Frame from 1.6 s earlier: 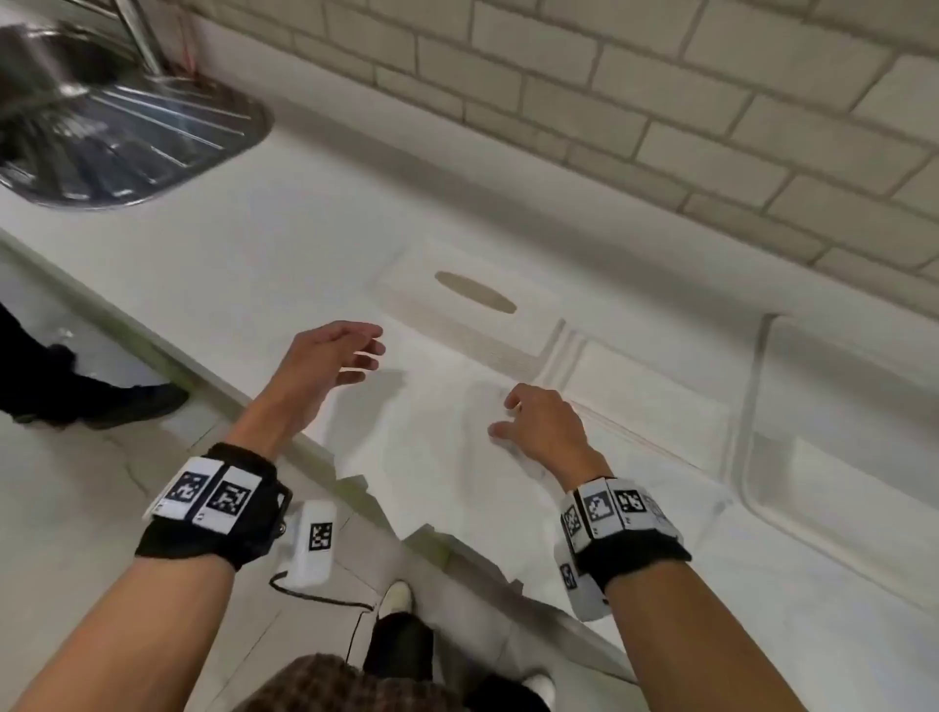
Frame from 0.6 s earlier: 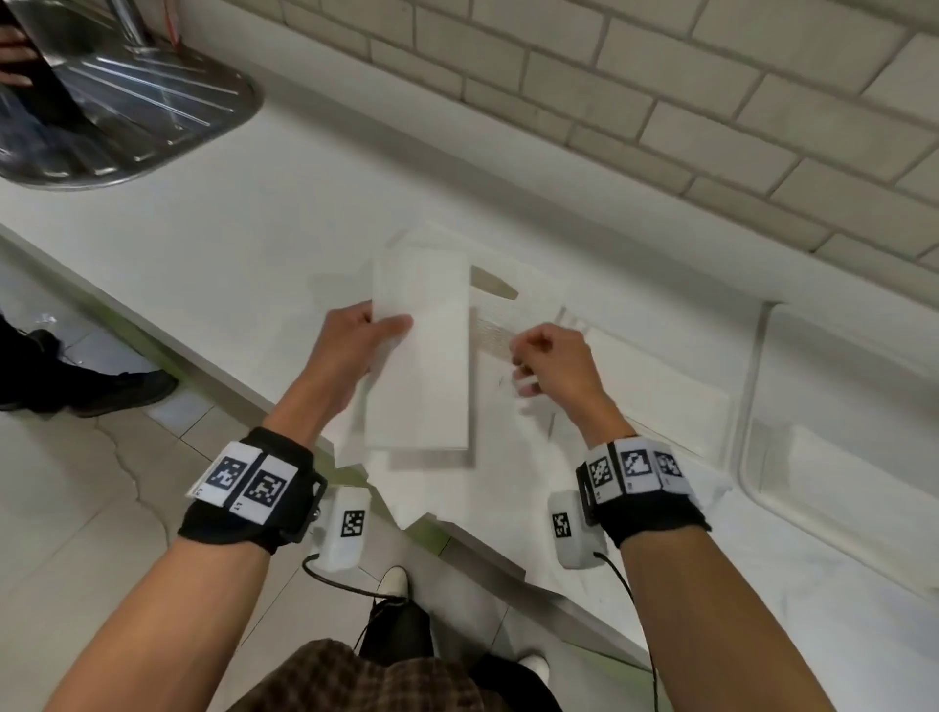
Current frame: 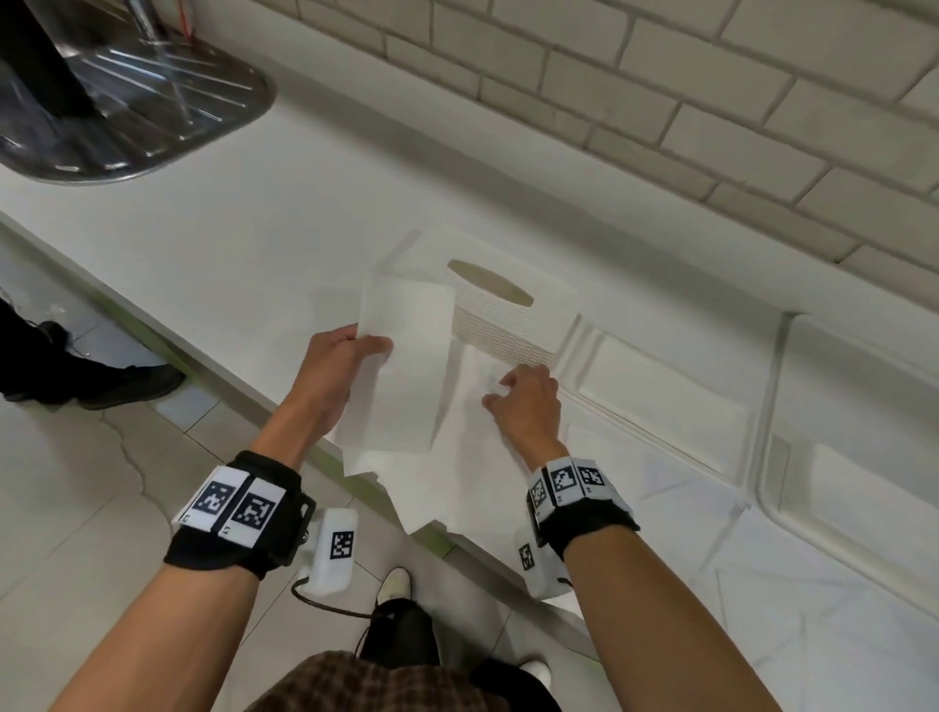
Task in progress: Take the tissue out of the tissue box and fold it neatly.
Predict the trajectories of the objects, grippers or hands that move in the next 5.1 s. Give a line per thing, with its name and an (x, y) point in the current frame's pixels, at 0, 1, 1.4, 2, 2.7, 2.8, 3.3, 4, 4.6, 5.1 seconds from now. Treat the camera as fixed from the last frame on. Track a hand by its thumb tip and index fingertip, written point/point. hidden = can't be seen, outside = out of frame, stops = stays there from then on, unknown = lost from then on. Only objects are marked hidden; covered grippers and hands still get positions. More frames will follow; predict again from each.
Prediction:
stack of white folded tissues: (402, 364) (394, 349) (345, 339) (345, 333) (375, 336) (372, 337) (381, 319) (450, 326) (470, 343) (475, 330)
left hand: (390, 347)/(396, 347) (380, 305)/(388, 307) (322, 297)/(333, 296) (324, 301)/(338, 294) (359, 308)/(367, 303) (359, 308)/(367, 303) (364, 293)/(374, 279) (444, 322)/(442, 301) (453, 332)/(455, 322) (423, 335)/(423, 311)
right hand: (487, 396)/(504, 384) (470, 296)/(467, 298) (396, 378)/(427, 369) (470, 282)/(478, 273) (422, 386)/(468, 371) (437, 383)/(465, 376) (524, 257)/(525, 245) (462, 331)/(466, 312) (488, 310)/(490, 292) (532, 325)/(531, 316)

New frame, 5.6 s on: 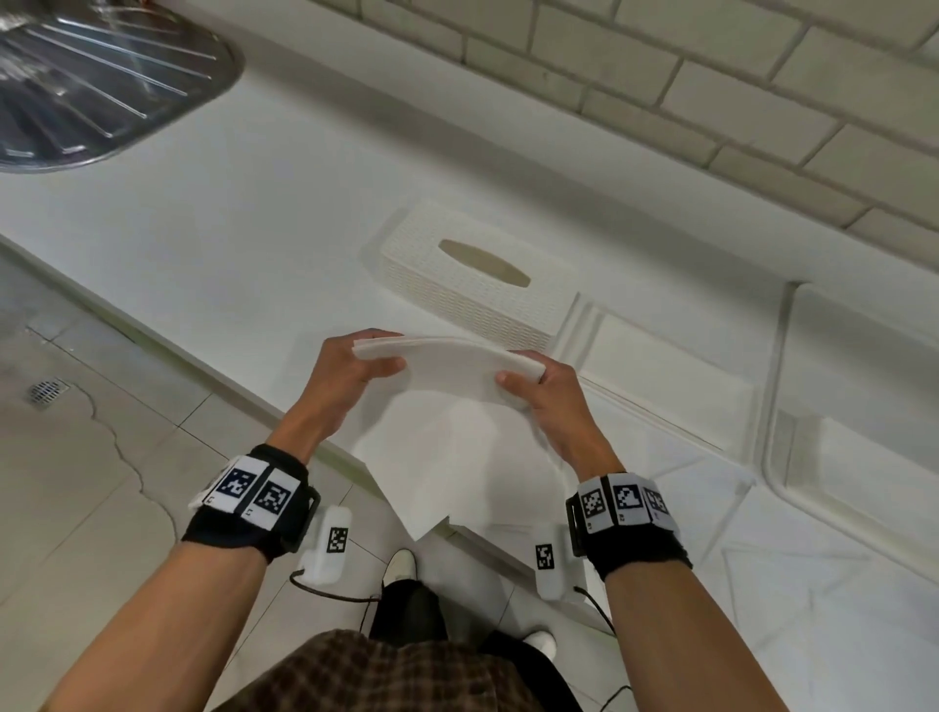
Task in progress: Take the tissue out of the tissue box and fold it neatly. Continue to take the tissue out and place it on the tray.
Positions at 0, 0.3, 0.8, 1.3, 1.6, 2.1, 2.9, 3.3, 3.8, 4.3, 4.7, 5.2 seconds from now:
stack of white folded tissues: (448, 364) (450, 363) (448, 366) (501, 353) (715, 342) (681, 373) (685, 383) stops
stack of white folded tissues: hidden hidden hidden hidden hidden hidden (513, 446) (468, 444) (469, 369) (439, 357) (501, 368) (553, 388)
left hand: (404, 367)/(406, 340) (401, 372)/(405, 343) (392, 373)/(396, 348) (426, 331)/(430, 314) (633, 319)/(634, 294) (617, 341)/(610, 309) (489, 292)/(498, 271) (441, 346)/(446, 331) (454, 351)/(444, 360) (428, 330)/(432, 322) (460, 323)/(476, 313) (543, 350)/(548, 337)
right hand: (495, 376)/(496, 356) (498, 377)/(499, 356) (497, 386)/(494, 368) (573, 370)/(574, 370) (782, 369)/(811, 349) (744, 399)/(757, 381) (557, 371)/(558, 354) (495, 410)/(514, 395) (523, 368)/(540, 318) (493, 456)/(492, 431) (536, 350)/(548, 339) (598, 336)/(604, 340)

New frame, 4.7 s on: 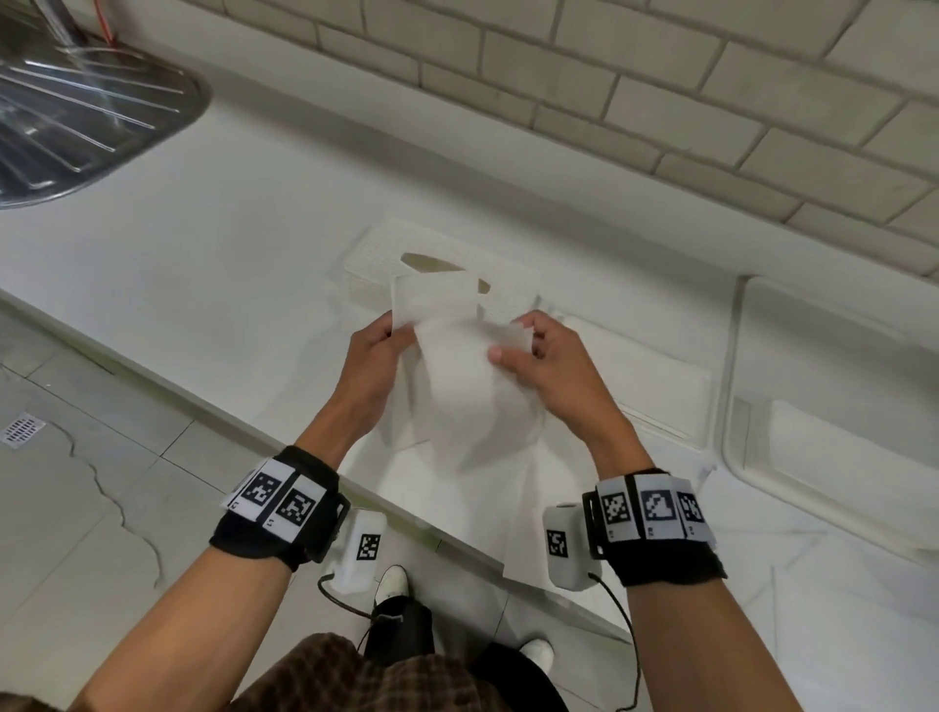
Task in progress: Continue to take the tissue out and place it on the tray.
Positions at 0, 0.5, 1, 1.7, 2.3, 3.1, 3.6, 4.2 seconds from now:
stack of white folded tissues: (452, 367) (504, 383) (485, 382) (535, 377) (536, 374) (545, 376) (538, 393) (537, 390)
left hand: (418, 329)/(433, 318) (496, 349)/(502, 338) (474, 352)/(484, 336) (517, 328)/(531, 324) (522, 372)/(518, 332) (522, 382)/(527, 346) (537, 379)/(541, 365) (492, 384)/(492, 365)
right hand: (488, 349)/(499, 339) (549, 333)/(555, 337) (561, 448)/(584, 416) (544, 334)/(578, 290) (527, 383)/(535, 353) (533, 389)/(536, 365) (563, 372)/(561, 361) (577, 404)/(575, 391)

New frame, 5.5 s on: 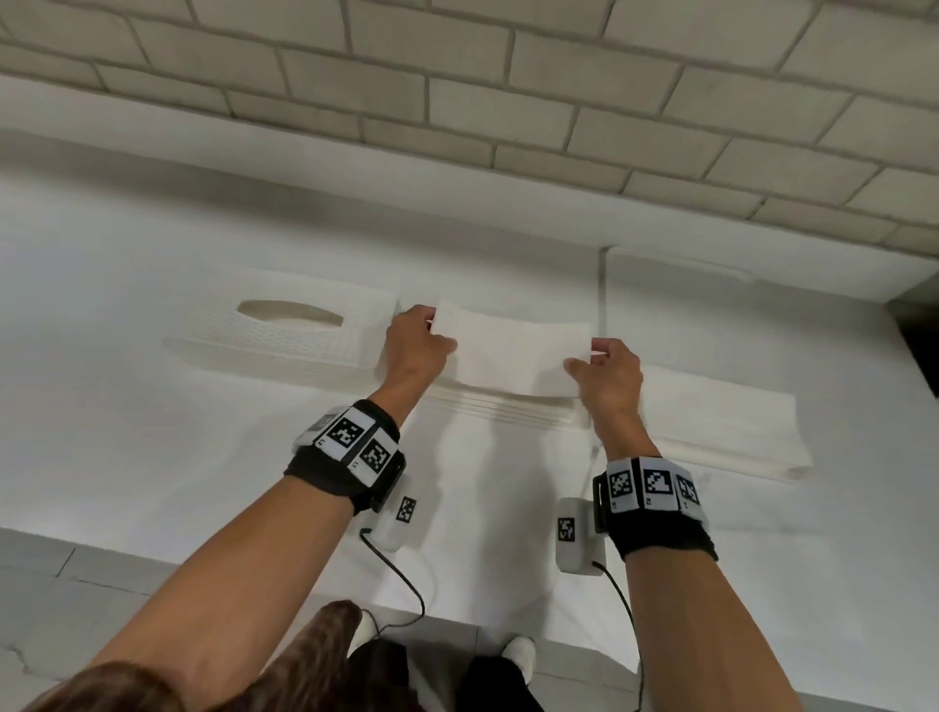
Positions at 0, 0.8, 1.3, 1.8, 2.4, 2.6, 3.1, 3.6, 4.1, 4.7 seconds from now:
stack of white folded tissues: (511, 352) (507, 378) stops
stack of white folded tissues: hidden (487, 510) (487, 510) (471, 496) (505, 445) (495, 442) (479, 449) (522, 443) (511, 428) (513, 419)
left hand: (453, 342)/(447, 324) (453, 349)/(432, 310) (436, 392)/(440, 380) (405, 398)/(422, 401) (512, 433)/(509, 412) (498, 443)/(496, 410) (483, 424)/(494, 412) (529, 386)/(558, 397) (524, 403)/(520, 377) (519, 442)/(513, 395)
right hand: (570, 356)/(586, 342) (522, 436)/(524, 399) (513, 498)/(500, 482) (502, 464)/(492, 456) (579, 423)/(581, 431) (627, 481)/(644, 457) (615, 469)/(619, 457) (567, 387)/(564, 379) (535, 402)/(531, 385) (526, 435)/(531, 401)

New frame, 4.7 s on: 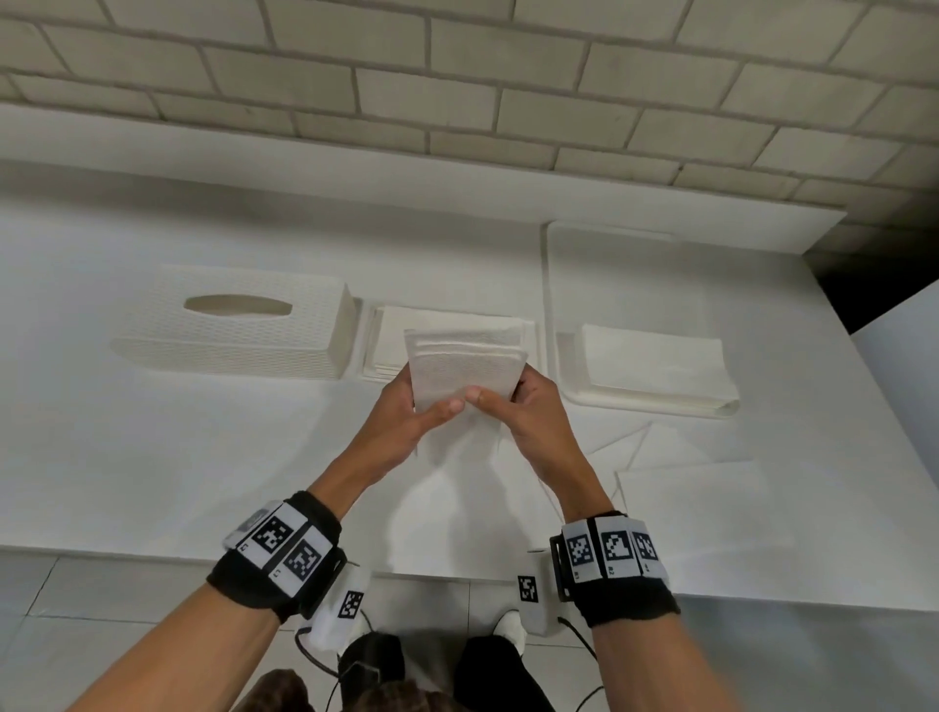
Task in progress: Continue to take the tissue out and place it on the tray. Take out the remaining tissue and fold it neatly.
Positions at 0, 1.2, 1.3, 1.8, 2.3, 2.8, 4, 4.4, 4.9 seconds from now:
stack of white folded tissues: (465, 385) (435, 409) (433, 418) (439, 417) (443, 417) (443, 413) (461, 342) (445, 342) (445, 342)
stack of white folded tissues: (701, 506) (701, 506) (701, 506) (701, 506) (701, 506) (701, 506) (701, 506) (701, 506) (681, 517)
left hand: (465, 398)/(458, 357) (396, 428)/(387, 389) (396, 436)/(389, 399) (387, 424)/(376, 403) (381, 419)/(386, 404) (383, 399)/(385, 382) (404, 324)/(379, 298) (603, 360)/(613, 342) (674, 425)/(685, 417)
right hand: (469, 389)/(474, 360) (473, 429)/(478, 400) (471, 433)/(473, 411) (482, 422)/(482, 403) (490, 430)/(486, 420) (498, 414)/(493, 400) (518, 341)/(537, 319) (706, 423)/(719, 415) (750, 505)/(778, 498)

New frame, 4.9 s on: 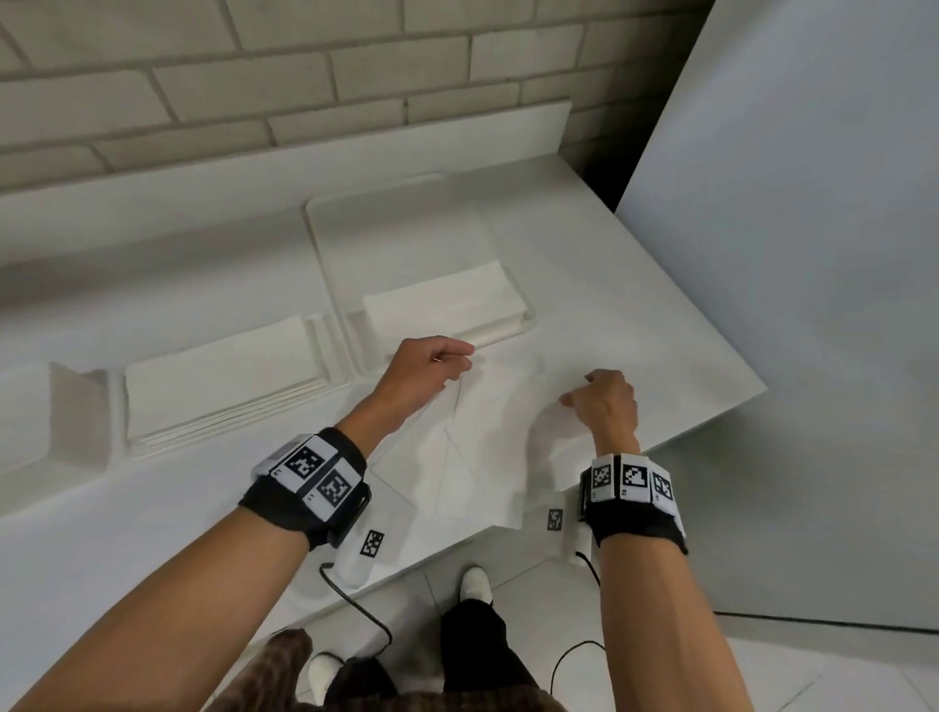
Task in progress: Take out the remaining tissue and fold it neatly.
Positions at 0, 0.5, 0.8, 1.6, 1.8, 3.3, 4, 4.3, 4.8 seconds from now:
stack of white folded tissues: (506, 440) (407, 412) (368, 407) (403, 395) (394, 405) (278, 392) (225, 434) (226, 431) (202, 468)
left hand: (463, 363)/(473, 350) (416, 364)/(418, 368) (373, 364)/(383, 362) (371, 324)/(395, 341) (402, 355)/(407, 352) (303, 381)/(299, 352) (242, 419)/(232, 387) (247, 429)/(229, 387) (227, 440)/(235, 428)
right hand: (564, 398)/(587, 380) (507, 380)/(538, 368) (506, 401)/(522, 380) (459, 323)/(461, 324) (460, 332)/(461, 338) (311, 359)/(314, 344) (265, 429)/(261, 395) (261, 424)/(258, 389) (272, 397)/(276, 399)

